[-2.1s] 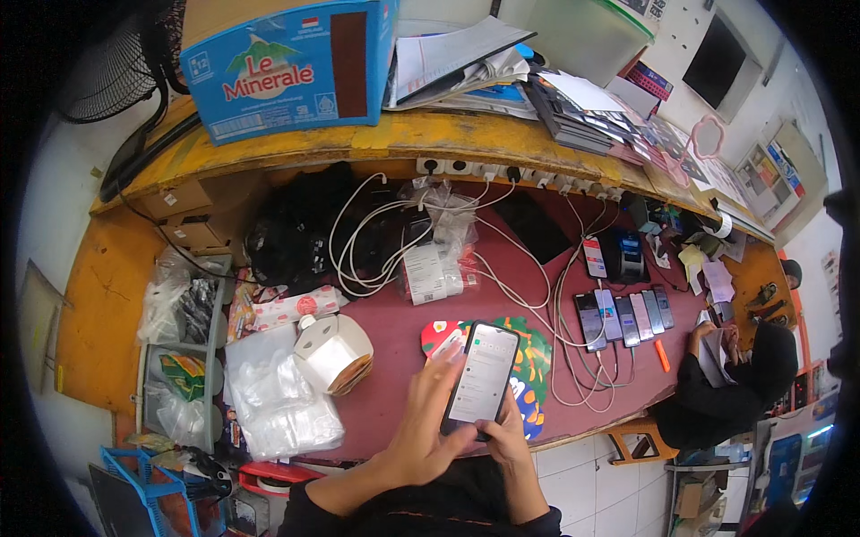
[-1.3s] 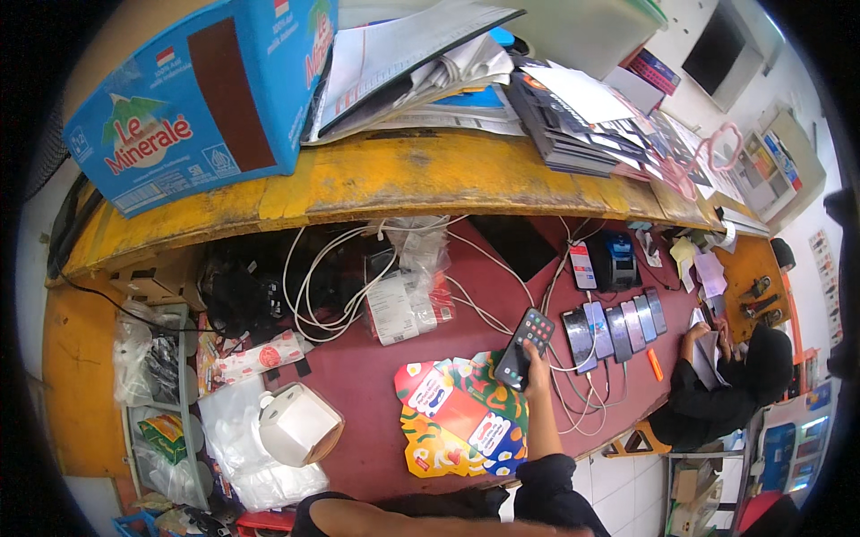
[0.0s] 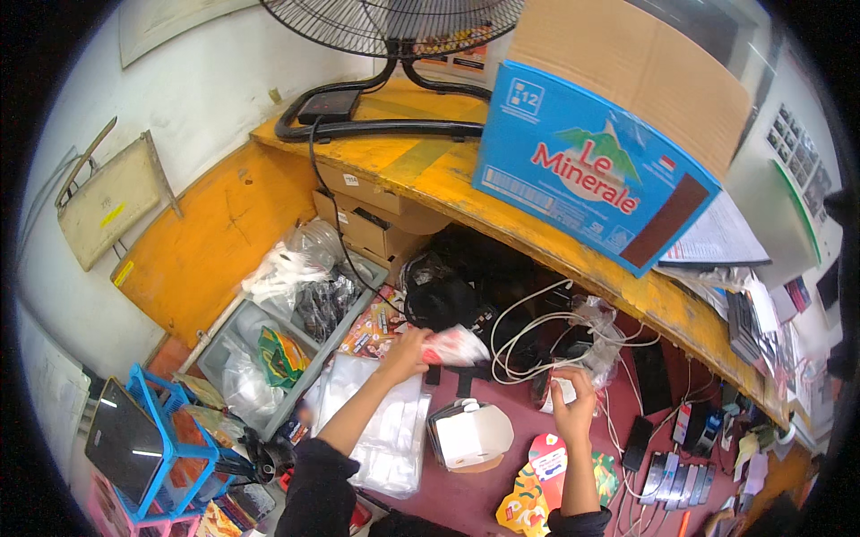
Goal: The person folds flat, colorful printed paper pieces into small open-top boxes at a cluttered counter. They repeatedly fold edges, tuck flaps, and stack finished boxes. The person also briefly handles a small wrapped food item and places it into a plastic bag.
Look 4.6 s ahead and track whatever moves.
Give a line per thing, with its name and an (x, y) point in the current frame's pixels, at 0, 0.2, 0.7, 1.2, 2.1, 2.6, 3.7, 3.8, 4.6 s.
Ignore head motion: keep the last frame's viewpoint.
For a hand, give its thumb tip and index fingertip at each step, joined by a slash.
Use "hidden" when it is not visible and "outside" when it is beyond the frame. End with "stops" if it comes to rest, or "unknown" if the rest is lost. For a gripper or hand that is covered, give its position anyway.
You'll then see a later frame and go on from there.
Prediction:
food wrap in red-and-white paper bag: (449, 348) (441, 394) (517, 513) (559, 521) (548, 514) (511, 524) outside outside outside
left hand: (426, 368)/(429, 333) (436, 392)/(427, 361) (500, 494)/(501, 471) outside/(517, 497) (516, 516)/(507, 493) (513, 511)/(501, 490) (518, 527)/(506, 501) (517, 524)/(506, 498) outside
right hand: (554, 385)/(556, 379) (539, 424)/(548, 411) (543, 534)/(559, 527) outside/(615, 536) outside outside (553, 530)/(558, 523) (560, 531)/(565, 524) outside

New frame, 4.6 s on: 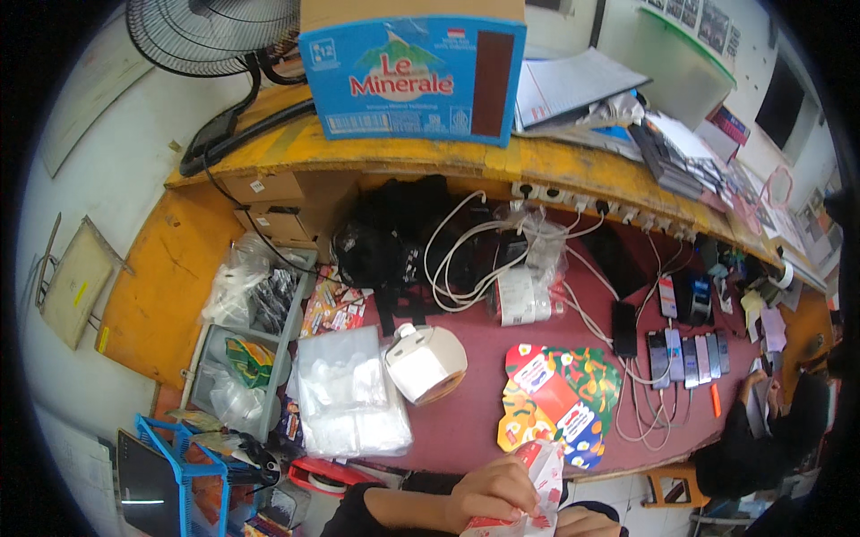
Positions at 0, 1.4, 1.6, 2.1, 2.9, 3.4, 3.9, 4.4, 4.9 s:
food wrap in red-and-white paper bag: (521, 499) (523, 509) (512, 505) (503, 504) (506, 467) (434, 397) (355, 346) (374, 308) (361, 313)
left hand: (499, 529)/(504, 515) (525, 515)/(525, 495) (519, 504)/(517, 479) (510, 500)/(507, 471) (471, 449)/(448, 430) (390, 388)/(368, 374) (353, 362)/(328, 335) (358, 313)/(353, 293) (527, 418)/(516, 388)
right hand: outside outside outside/(534, 522) (512, 535)/(526, 508) (578, 456)/(572, 424) (453, 421)/(489, 350) (428, 368)/(433, 343) (573, 431)/(608, 425) (571, 437)/(604, 439)

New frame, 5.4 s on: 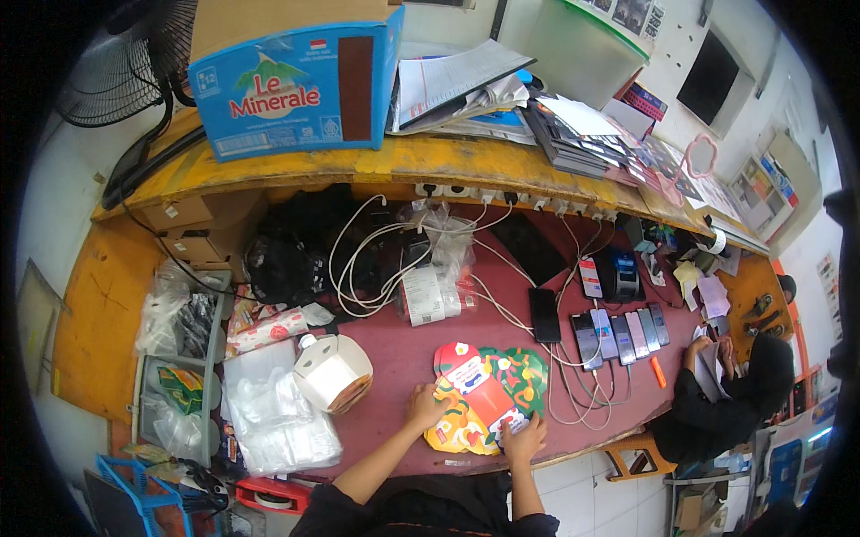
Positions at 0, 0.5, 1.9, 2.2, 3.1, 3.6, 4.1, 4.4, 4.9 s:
bunch of colorful flat paper box blanks: (488, 397) (488, 396) (499, 384) (479, 414) (469, 400) (507, 390) (489, 377) (473, 405) (495, 388)
left hand: (450, 401)/(435, 387) (449, 400)/(437, 385) (454, 379)/(434, 354) (456, 432)/(456, 425) (465, 418)/(451, 404) (466, 378)/(464, 370) (463, 410)/(451, 404) (455, 419)/(438, 409) (451, 381)/(439, 387)
right hand: (502, 426)/(538, 414) (503, 425)/(538, 414) (532, 403)/(538, 390) (514, 442)/(511, 433) (492, 401)/(503, 382) (556, 424)/(572, 369) (494, 424)/(504, 403) (472, 425)/(496, 412) (532, 426)/(540, 395)

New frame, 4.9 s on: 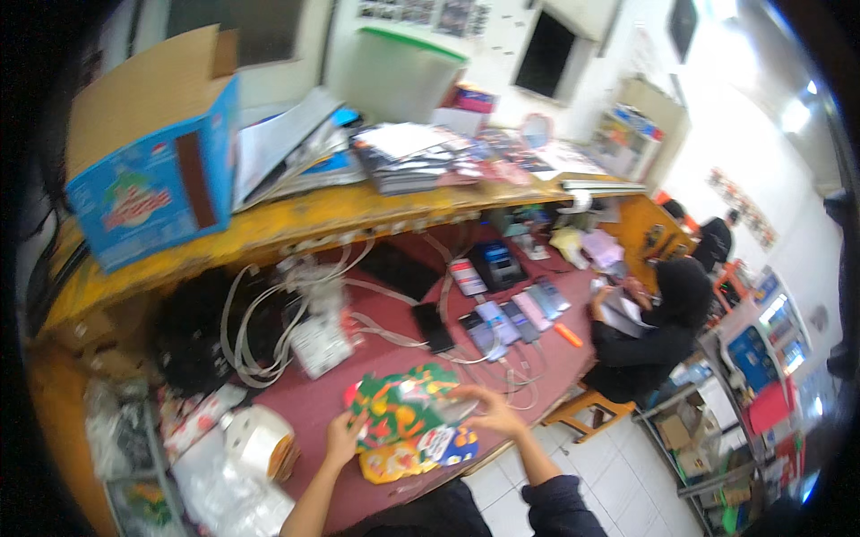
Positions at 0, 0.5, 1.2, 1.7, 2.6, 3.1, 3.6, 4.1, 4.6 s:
bunch of colorful flat paper box blanks: (406, 408) (394, 409) (390, 438) (384, 428) (386, 437) (382, 432) (413, 419) (391, 436) (390, 435)
left hand: (366, 416)/(359, 426) (368, 409)/(355, 388) (388, 456)/(365, 456) (374, 440)/(364, 444) (385, 464)/(368, 460) (386, 455)/(366, 447) (376, 418)/(375, 411) (382, 468)/(369, 465) (393, 465)/(371, 458)
right hand: (454, 429)/(449, 399) (448, 418)/(440, 407) (404, 445)/(417, 416) (430, 415)/(422, 404) (417, 464)/(417, 449) (395, 440)/(399, 414) (454, 418)/(454, 386) (414, 467)/(412, 455) (408, 447)/(412, 421)

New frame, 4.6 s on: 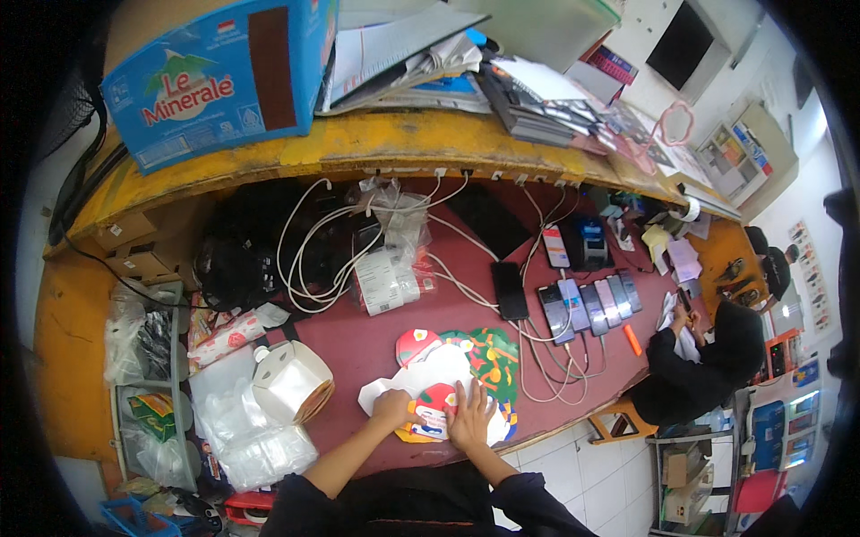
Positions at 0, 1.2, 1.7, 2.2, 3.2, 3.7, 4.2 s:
bunch of colorful flat paper box blanks: (433, 393) (428, 400) (427, 392) (436, 389) (450, 377) stops
single colorful paper box blank: hidden hidden hidden hidden (456, 432) (432, 406) (435, 404)
left hand: (425, 426)/(404, 412) (419, 429)/(401, 418) (455, 438)/(440, 421) (443, 416)/(444, 384) (444, 413)/(449, 402) (401, 381)/(427, 381) (419, 428)/(426, 409)
right hand: (445, 411)/(459, 385) (438, 423)/(452, 401) (490, 384)/(489, 373) (495, 394)/(514, 388) (466, 410)/(472, 378) (456, 445)/(460, 442) (457, 429)/(465, 434)

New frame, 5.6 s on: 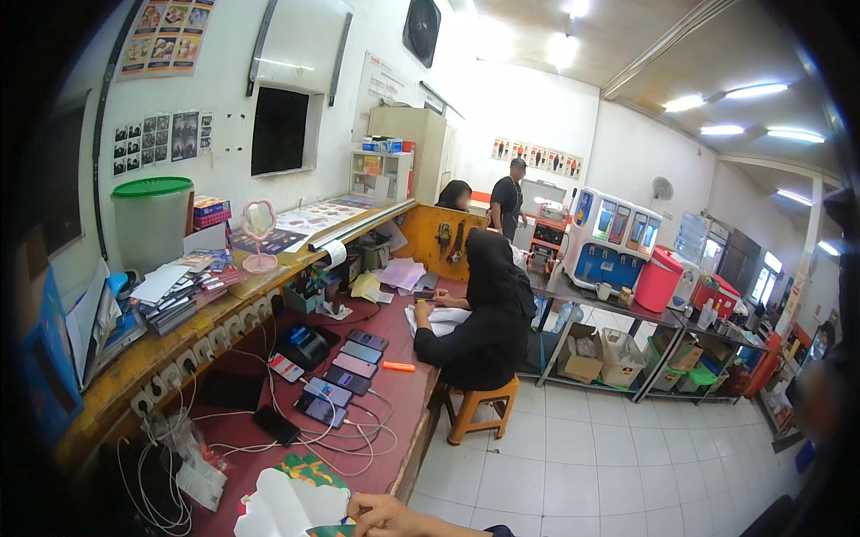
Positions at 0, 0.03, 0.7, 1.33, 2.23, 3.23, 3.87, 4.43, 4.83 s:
single colorful paper box blank: (336, 529) (337, 531) outside outside outside outside outside outside outside
left hand: (342, 505)/(324, 475) (343, 506)/(325, 476) outside/(351, 521) outside outside/(320, 529) outside outside outside/(298, 533) outside
right hand: outside outside (354, 524)/(338, 506) outside/(327, 527) (337, 534)/(330, 516) (341, 526)/(333, 518) outside outside/(309, 523) (295, 526)/(287, 510)

